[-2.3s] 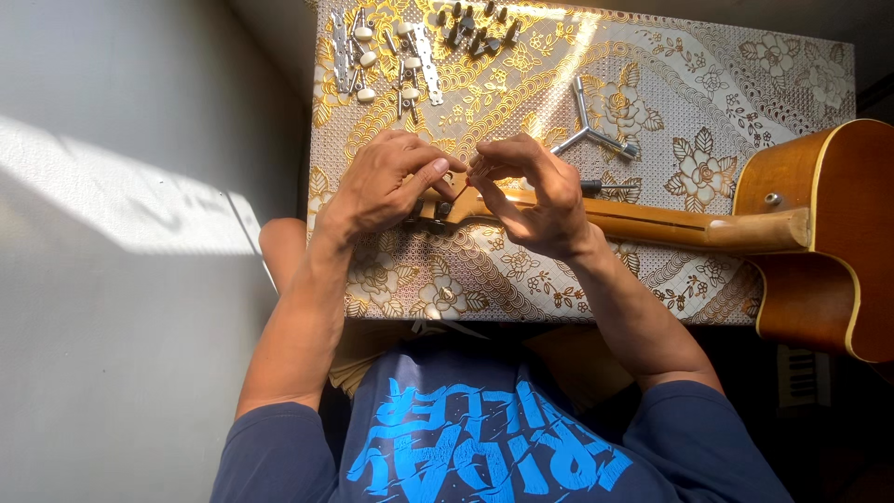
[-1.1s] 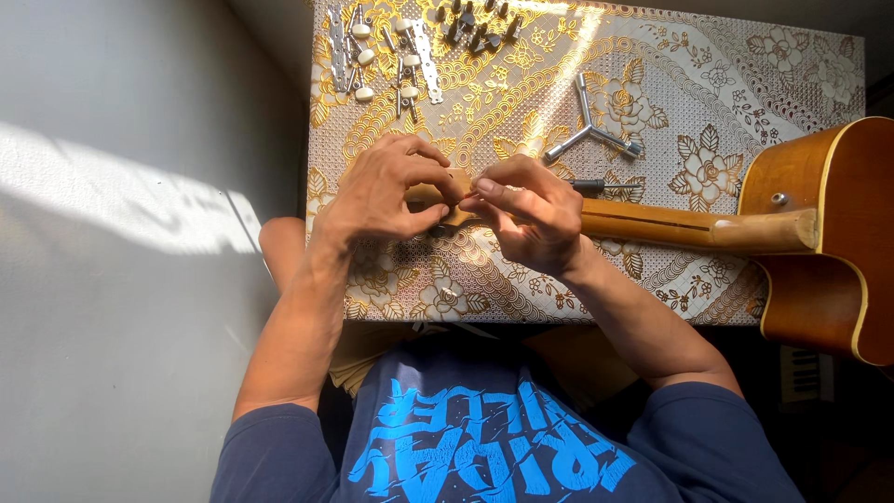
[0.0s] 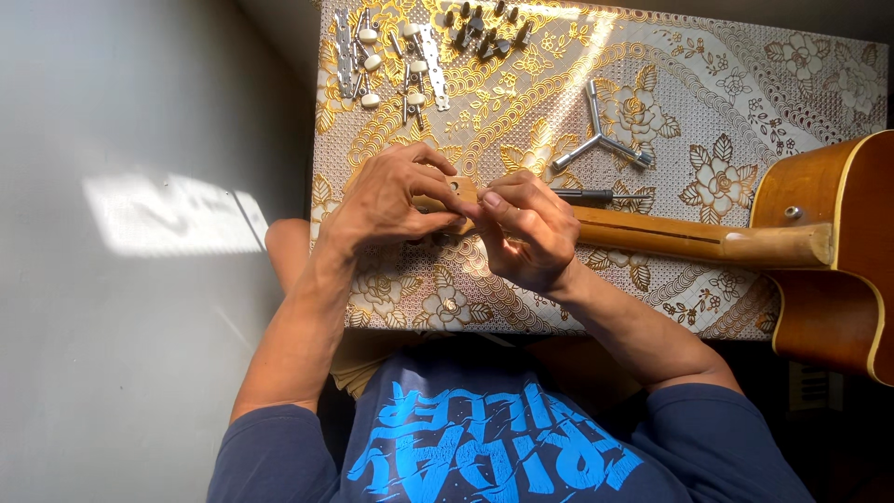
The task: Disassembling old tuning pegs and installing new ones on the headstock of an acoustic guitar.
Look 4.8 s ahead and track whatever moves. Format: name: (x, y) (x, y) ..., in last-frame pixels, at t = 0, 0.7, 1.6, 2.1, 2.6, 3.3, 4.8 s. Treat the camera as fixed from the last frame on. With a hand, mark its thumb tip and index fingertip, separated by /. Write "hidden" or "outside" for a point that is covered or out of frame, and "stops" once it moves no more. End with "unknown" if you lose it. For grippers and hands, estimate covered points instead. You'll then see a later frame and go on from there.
right hand: (473, 203)/(478, 200) (479, 189)/(485, 174) (491, 199)/(491, 185) (481, 200)/(486, 189) (477, 208)/(488, 188) (487, 198)/(489, 185) (486, 202)/(494, 189)

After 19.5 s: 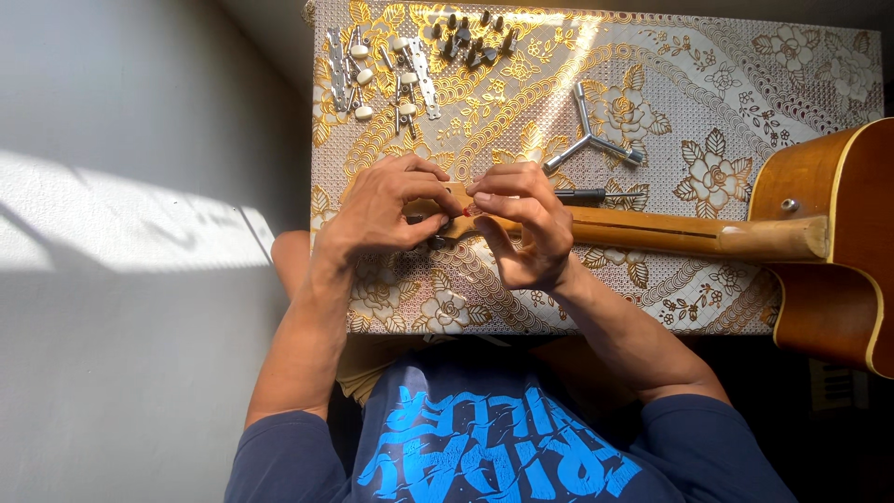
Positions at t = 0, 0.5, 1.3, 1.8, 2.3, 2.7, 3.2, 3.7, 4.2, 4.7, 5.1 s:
small red-handled screwdriver: (469, 210) (471, 208) (467, 213) (470, 212) (470, 209) (469, 207) (471, 208) (472, 208) (511, 162) (522, 175) (529, 183)
left hand: (442, 217)/(446, 217) (442, 217)/(448, 214) (442, 216)/(446, 214) (443, 216)/(447, 212) (443, 216)/(445, 212) (444, 217)/(446, 214) (444, 216)/(446, 213) (443, 218)/(449, 215) (445, 219)/(451, 214) (447, 217)/(453, 208) (433, 190)/(451, 186)
right hand: (473, 217)/(473, 200) (484, 208)/(478, 197) (470, 219)/(478, 206) (467, 223)/(481, 201) (472, 215)/(475, 198) (485, 208)/(476, 191) (479, 209)/(479, 194) (482, 208)/(471, 202) (517, 158)/(510, 145) (483, 174)/(485, 178) (445, 236)/(454, 224)

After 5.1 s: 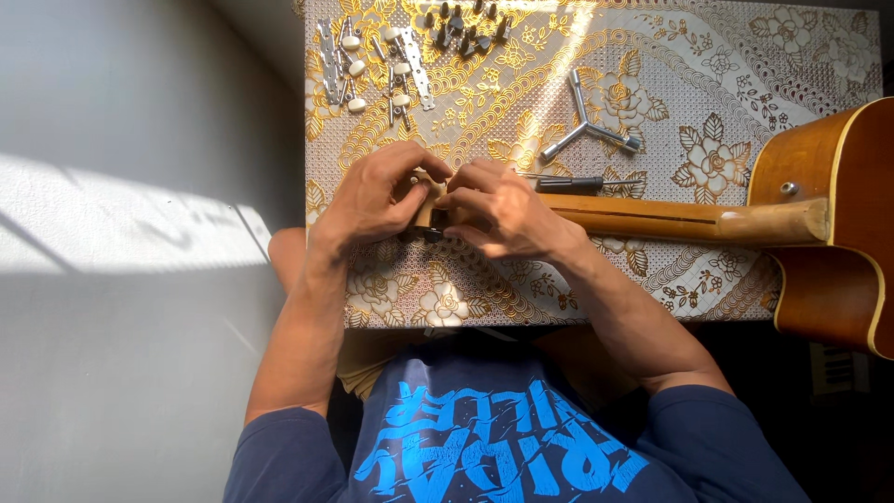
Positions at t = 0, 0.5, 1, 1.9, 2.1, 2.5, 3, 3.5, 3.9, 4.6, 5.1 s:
small red-handled screwdriver: (528, 175) (528, 175) (528, 175) (528, 175) (528, 175) (528, 175) (528, 175) (528, 175) (528, 175) (487, 170) (445, 166)
black tuning peg: (436, 224) (443, 209) (444, 191) (446, 184) (460, 174) (538, 27) (518, 25) (500, 24) stops
left hand: (428, 182)/(446, 177) (441, 187)/(439, 190) (443, 186)/(430, 202) (441, 181)/(434, 189) (445, 181)/(443, 183) (439, 185)/(440, 183) (435, 186)/(437, 185) (436, 186)/(436, 185) (434, 183)/(435, 183) (419, 151)/(429, 154) (382, 146)/(420, 157)
right hand: (442, 229)/(451, 216) (446, 215)/(448, 205) (467, 189)/(461, 183) (460, 180)/(456, 180) (469, 170)/(471, 169) (548, 27)/(545, 36) outside (520, 3)/(515, 9) (510, 3)/(499, 6) (497, 177)/(501, 167) (439, 183)/(435, 153)

